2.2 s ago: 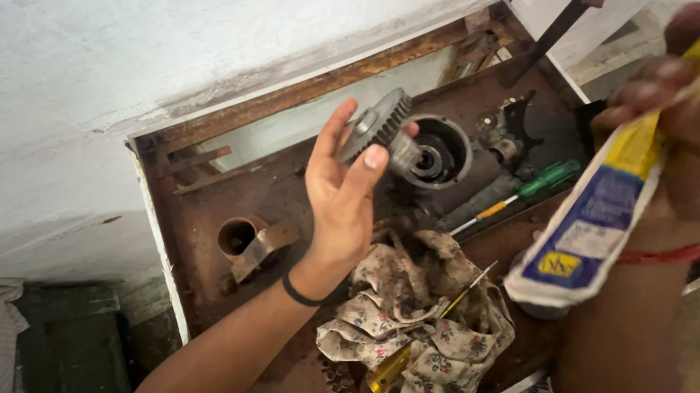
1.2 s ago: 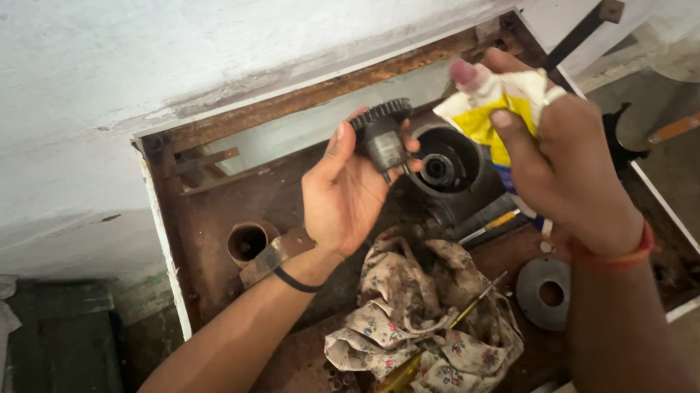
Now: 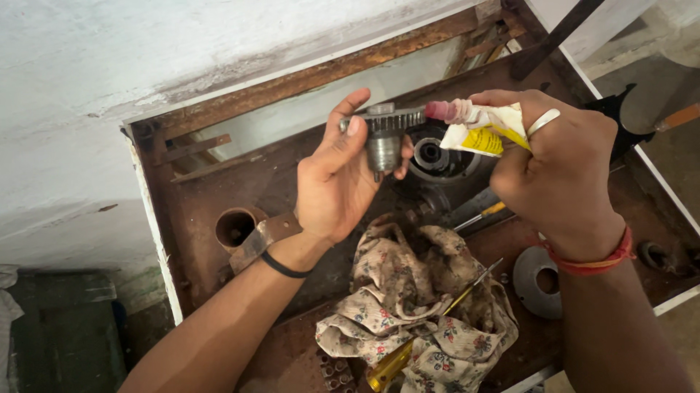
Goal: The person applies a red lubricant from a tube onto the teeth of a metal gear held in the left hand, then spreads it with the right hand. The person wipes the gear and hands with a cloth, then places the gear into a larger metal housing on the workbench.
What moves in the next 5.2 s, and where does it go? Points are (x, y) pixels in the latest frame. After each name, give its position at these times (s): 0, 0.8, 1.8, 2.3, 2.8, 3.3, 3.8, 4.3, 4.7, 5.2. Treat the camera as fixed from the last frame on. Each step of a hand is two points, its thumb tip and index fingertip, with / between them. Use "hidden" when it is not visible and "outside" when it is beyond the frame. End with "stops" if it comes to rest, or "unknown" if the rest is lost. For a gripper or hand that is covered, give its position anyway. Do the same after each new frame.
metal gear with hub: (383, 133) (384, 134) (368, 132) (365, 131) (359, 128) (359, 125) (367, 135) stops
yellow and blue lubricant tube: (494, 133) (476, 142) (453, 142) (462, 145) (463, 147) (461, 149) (458, 151) (500, 163) (411, 287) (408, 276)
left hand: (351, 119)/(371, 89) (350, 120)/(367, 93) (334, 109)/(372, 115) (338, 107)/(381, 121) (317, 100)/(381, 126) (379, 143)/(382, 120) (338, 118)/(389, 136) (317, 102)/(391, 129) (307, 100)/(379, 125) (320, 102)/(387, 129)
right hand: (523, 134)/(484, 102) (503, 139)/(477, 120) (461, 126)/(457, 117) (483, 140)/(465, 124) (488, 144)/(466, 128) (487, 144)/(467, 133) (482, 143)/(464, 133) (472, 170)/(460, 139) (431, 267)/(415, 243) (378, 181)/(369, 120)

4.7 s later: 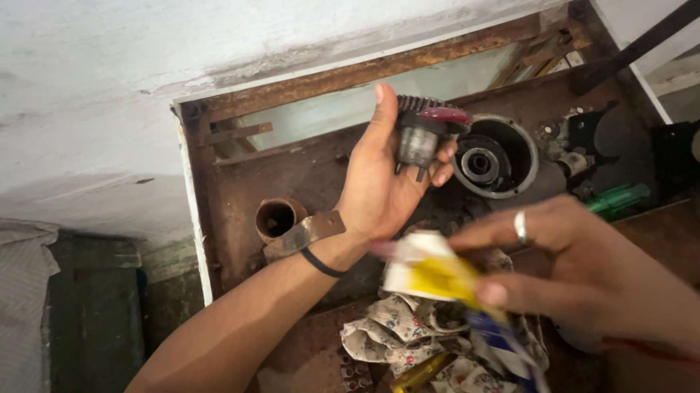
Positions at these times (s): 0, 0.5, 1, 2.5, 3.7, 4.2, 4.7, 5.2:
metal gear with hub: (424, 129) (429, 127) (426, 127) (442, 127) (449, 123) (437, 118) (439, 120) (436, 114)
left hand: (374, 86)/(445, 119) (386, 89)/(451, 125) (382, 89)/(442, 115) (391, 91)/(471, 120) (436, 125)/(438, 74) (422, 114)/(422, 81) (424, 116)/(424, 83) (418, 114)/(419, 81)
right hand: (480, 271)/(462, 245) (436, 177)/(440, 112) (446, 173)/(454, 110) (425, 226)/(490, 91) (435, 185)/(506, 80) (446, 182)/(486, 96) (430, 211)/(463, 108) (453, 169)/(506, 79)

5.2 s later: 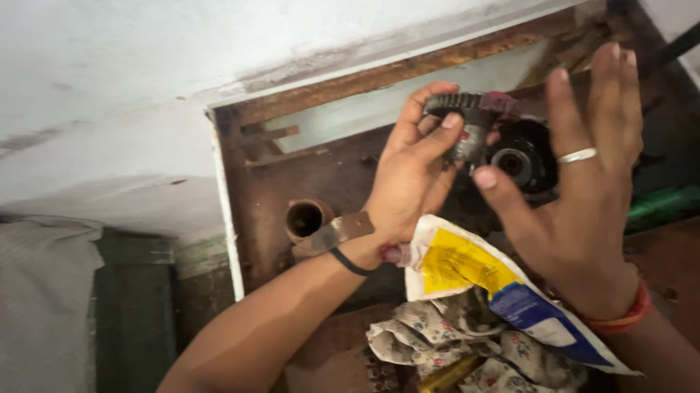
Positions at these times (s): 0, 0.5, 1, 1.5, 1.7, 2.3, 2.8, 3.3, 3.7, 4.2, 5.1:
yellow and blue lubricant tube: (492, 286) (492, 286) (492, 286) (492, 286) (492, 286) (492, 286) (492, 286) (492, 286) (476, 302) (636, 220) (599, 201)
left hand: (453, 120)/(454, 87) (453, 120)/(457, 87) (454, 125)/(460, 89) (447, 123)/(455, 90) (450, 123)/(459, 91) (463, 132)/(460, 92) (455, 124)/(464, 83) (441, 119)/(446, 87) (436, 117)/(440, 91) (438, 115)/(442, 88) (441, 120)/(446, 85)
right hand: (488, 176)/(548, 85) (514, 157)/(530, 123) (479, 181)/(506, 108) (513, 163)/(530, 129) (510, 168)/(528, 127) (487, 194)/(511, 120) (484, 179)/(505, 109) (536, 180)/(552, 162) (446, 297)/(463, 233) (670, 144)/(601, 89) (590, 156)/(571, 144)

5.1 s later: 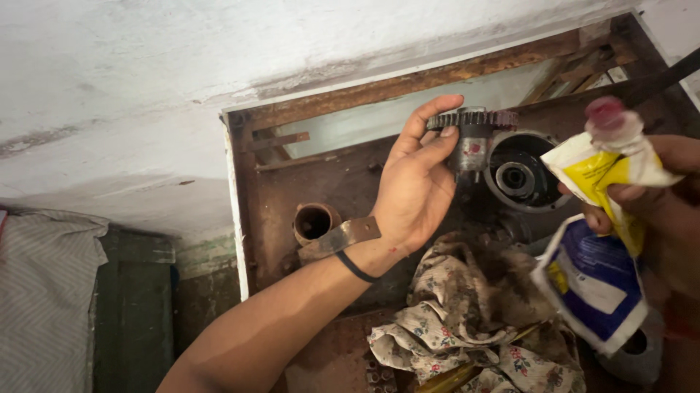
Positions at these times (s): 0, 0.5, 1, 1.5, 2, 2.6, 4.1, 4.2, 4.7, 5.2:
metal gear with hub: (472, 133) (479, 137) (481, 141) (485, 144) (487, 145) (487, 130) (490, 130) (489, 130) (492, 132) (506, 132)
yellow and blue lubricant tube: (607, 218) (603, 178) (582, 179) (578, 188) (590, 195) (582, 256) (517, 290) stops
left hand: (451, 131)/(458, 97) (461, 135)/(465, 96) (470, 141)/(463, 93) (476, 148)/(469, 94) (481, 150)/(474, 93) (463, 131)/(470, 102) (479, 135)/(476, 106) (477, 135)/(474, 106) (478, 137)/(478, 107) (492, 144)/(489, 122)
right hand: (600, 174)/(580, 160) (597, 161)/(592, 148) (577, 176)/(571, 157) (559, 185)/(555, 166) (577, 193)/(572, 176) (526, 229)/(518, 224) (536, 174)/(575, 102) (526, 175)/(567, 105) (494, 201)/(521, 122) (534, 209)/(560, 123)

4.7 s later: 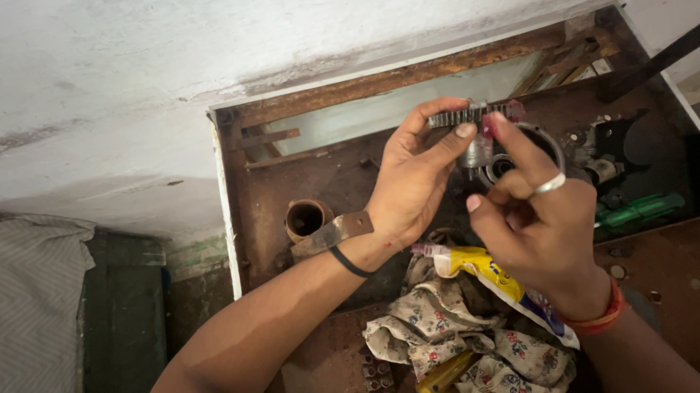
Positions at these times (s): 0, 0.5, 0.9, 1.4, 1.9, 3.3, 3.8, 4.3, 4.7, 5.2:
metal gear with hub: (477, 128) (490, 127) (499, 133) (486, 121) (477, 116) (495, 122) (496, 132) stops
left hand: (464, 132)/(463, 104) (477, 139)/(474, 117) (473, 143)/(475, 121) (467, 134)/(461, 106) (453, 120)/(464, 88) (480, 150)/(485, 91) (486, 148)/(483, 97) (490, 152)/(493, 111) (488, 149)/(492, 108) (487, 151)/(491, 98)
right hand: (482, 195)/(504, 117) (520, 201)/(542, 116) (566, 213)/(571, 122) (541, 212)/(535, 138) (518, 199)/(585, 107) (497, 203)/(503, 118) (499, 205)/(511, 115) (476, 194)/(520, 104) (516, 171)/(557, 107) (496, 193)/(511, 119)

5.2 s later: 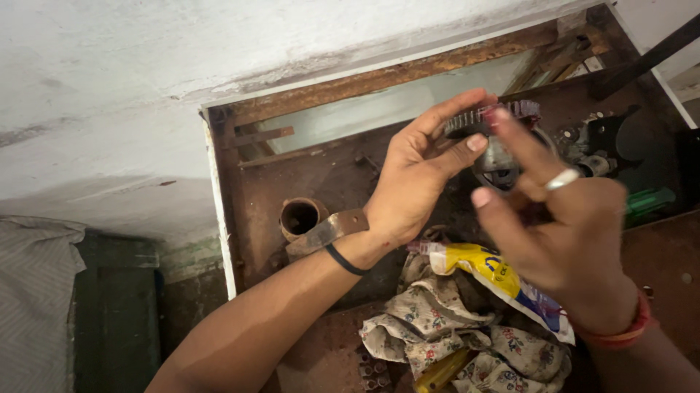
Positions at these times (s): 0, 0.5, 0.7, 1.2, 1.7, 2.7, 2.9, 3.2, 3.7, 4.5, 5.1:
metal gear with hub: (492, 130) (491, 134) (492, 135) (493, 137) (500, 139) (530, 137) (520, 138) (508, 138) (495, 138) (501, 134) (434, 98)
left hand: (481, 146)/(484, 92) (477, 145)/(481, 96) (478, 146)/(482, 99) (479, 149)/(482, 101) (481, 150)/(473, 101) (508, 151)/(494, 110) (519, 180)/(497, 112) (512, 195)/(482, 113) (499, 187)/(467, 103) (494, 193)/(463, 102) (450, 133)/(401, 80)
right hand: (490, 188)/(505, 113) (532, 151)/(538, 118) (533, 154)/(551, 113) (511, 171)/(530, 101) (512, 165)/outside (553, 187)/(673, 68) (540, 176)/(654, 61) (538, 173)/(610, 72) (483, 181)/(542, 94) (464, 215)/(501, 119) (618, 157)/(618, 134)

